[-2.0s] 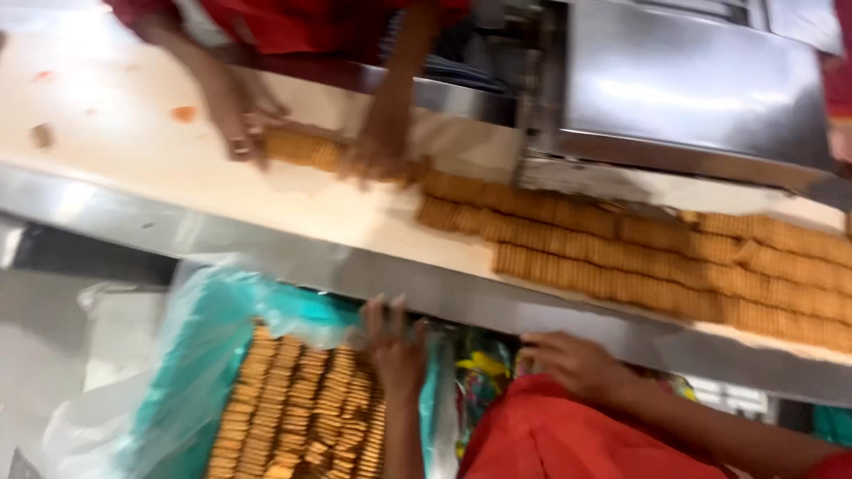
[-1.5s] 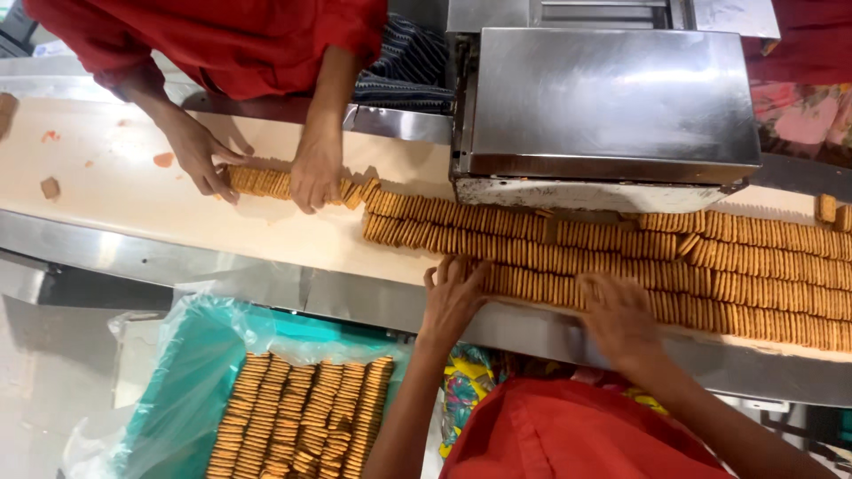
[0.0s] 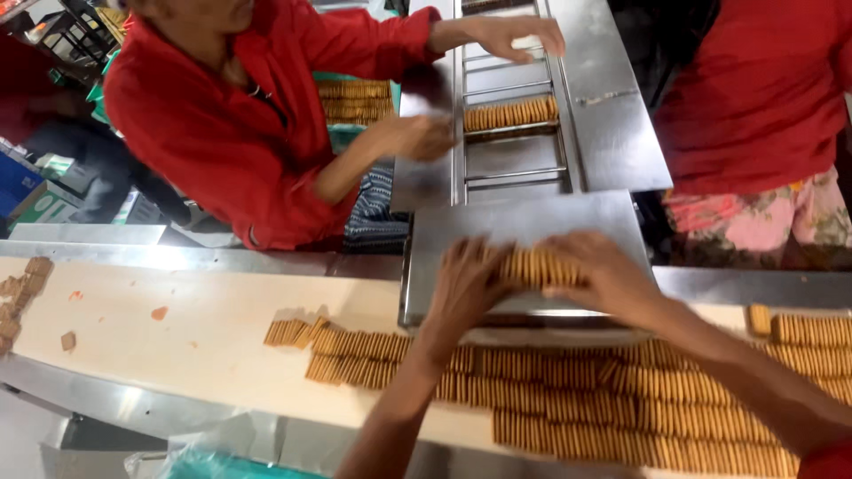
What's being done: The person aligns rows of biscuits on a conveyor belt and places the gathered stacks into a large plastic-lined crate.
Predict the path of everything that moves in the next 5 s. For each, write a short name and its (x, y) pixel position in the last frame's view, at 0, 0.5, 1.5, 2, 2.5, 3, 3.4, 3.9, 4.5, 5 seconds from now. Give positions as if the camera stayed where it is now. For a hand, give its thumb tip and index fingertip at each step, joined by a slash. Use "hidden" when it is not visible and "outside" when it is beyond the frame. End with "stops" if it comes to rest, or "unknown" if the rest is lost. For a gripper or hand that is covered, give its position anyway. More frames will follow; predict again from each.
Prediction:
stack of golden biscuits: (539, 267) (521, 174) hidden hidden hidden hidden hidden hidden hidden hidden
stack of golden biscuits: (349, 371) (349, 371) (349, 371) (308, 399) (413, 319) (523, 190) (517, 178) hidden hidden hidden
stack of golden biscuits: (539, 434) (539, 434) (539, 434) (539, 434) (539, 434) (539, 434) (539, 434) (467, 435) (498, 268) (486, 169)
left hand: (514, 288)/(507, 243) (480, 177)/(480, 154) (295, 385)/(286, 365) (300, 416)/(291, 379) (403, 345)/(387, 298) (507, 206)/(504, 173) (382, 345)/(378, 307) (439, 455)/(431, 411) (491, 289)/(485, 249) (471, 355)/(474, 323)
right hand: (548, 295)/(541, 245) (553, 158)/(553, 133) (449, 362)/(438, 339) (339, 407)/(330, 378) (435, 347)/(425, 299) (522, 202)/(523, 172) (502, 367)/(506, 315) (496, 461)/(483, 419) (501, 291)/(497, 242) (501, 251)/(519, 196)

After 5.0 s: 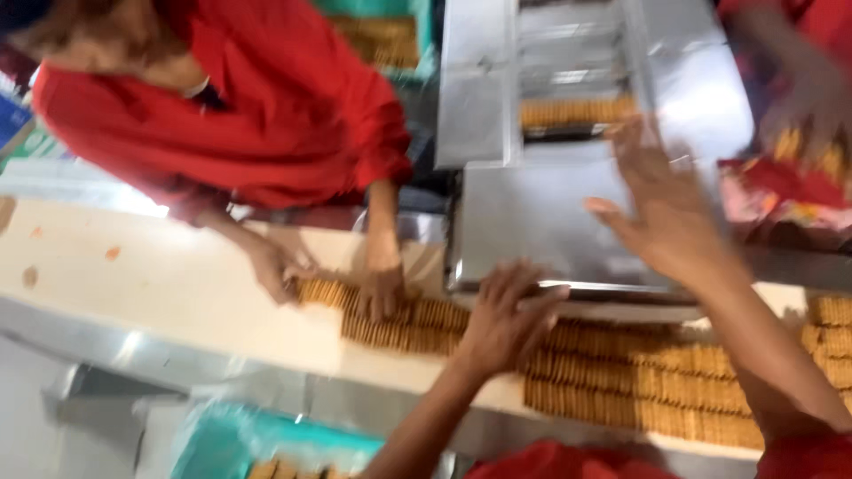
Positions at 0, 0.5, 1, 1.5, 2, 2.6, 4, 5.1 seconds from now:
stack of golden biscuits: (386, 333) (401, 351) (356, 369) (599, 234) (584, 133) (606, 110) hidden hidden
long stack of golden biscuits: (586, 406) (586, 406) (586, 406) (586, 406) (586, 406) (586, 406) (560, 457) outside
left hand: (545, 313)/(555, 282) (404, 358)/(393, 318) (357, 385)/(344, 352) (570, 251)/(566, 199) (582, 169)/(577, 131) (405, 375)/(406, 341) (544, 437)/(552, 397) outside
right hand: (589, 206)/(609, 145) (439, 378)/(436, 339) (376, 383)/(371, 343) (582, 253)/(582, 198) (599, 141)/(600, 107) (621, 417)/(614, 380) (609, 450)/(614, 402) outside

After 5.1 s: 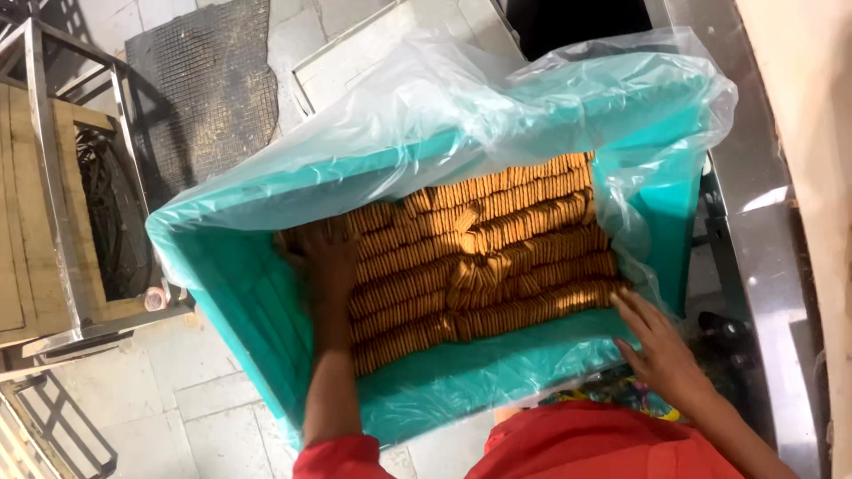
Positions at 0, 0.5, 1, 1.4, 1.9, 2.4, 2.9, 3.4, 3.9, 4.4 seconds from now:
long stack of golden biscuits: hidden hidden outside outside outside outside outside (802, 308) (525, 212) (528, 177)
left hand: (368, 239)/(347, 211) (435, 205)/(422, 178) (409, 203)/(390, 195) (446, 207)/(442, 188) (469, 244)/(459, 236) outside (832, 245)/outside (734, 293)/(787, 273) (481, 225)/(482, 195) (492, 171)/(479, 155)
right hand: (612, 342)/(609, 294) (615, 372)/(608, 333) (621, 392)/(615, 358) (627, 394)/(619, 360) (638, 402)/(629, 367) outside outside (829, 374)/outside (571, 232)/(568, 200) (566, 165)/(562, 141)

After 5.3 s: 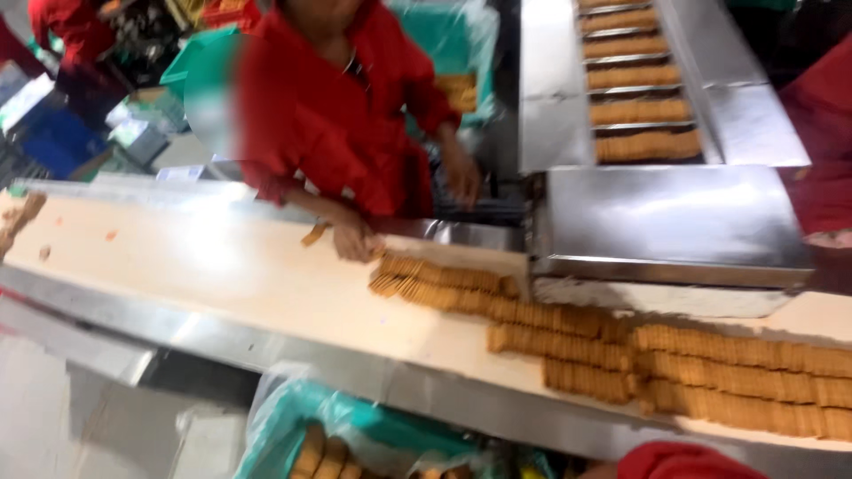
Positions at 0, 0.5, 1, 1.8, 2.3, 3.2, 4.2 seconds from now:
long stack of golden biscuits: (606, 386) (606, 386) (606, 386) (583, 359) (590, 377) outside hidden
left hand: (123, 376)/(74, 361) (227, 329)/(189, 306) (539, 372)/(525, 341) (577, 377)/(550, 334) (572, 397)/(556, 361) outside outside
right hand: (511, 433)/(493, 414) (561, 425)/(541, 408) (671, 460)/(645, 440) (640, 394)/(635, 363) (620, 403)/(622, 359) outside outside/(454, 471)

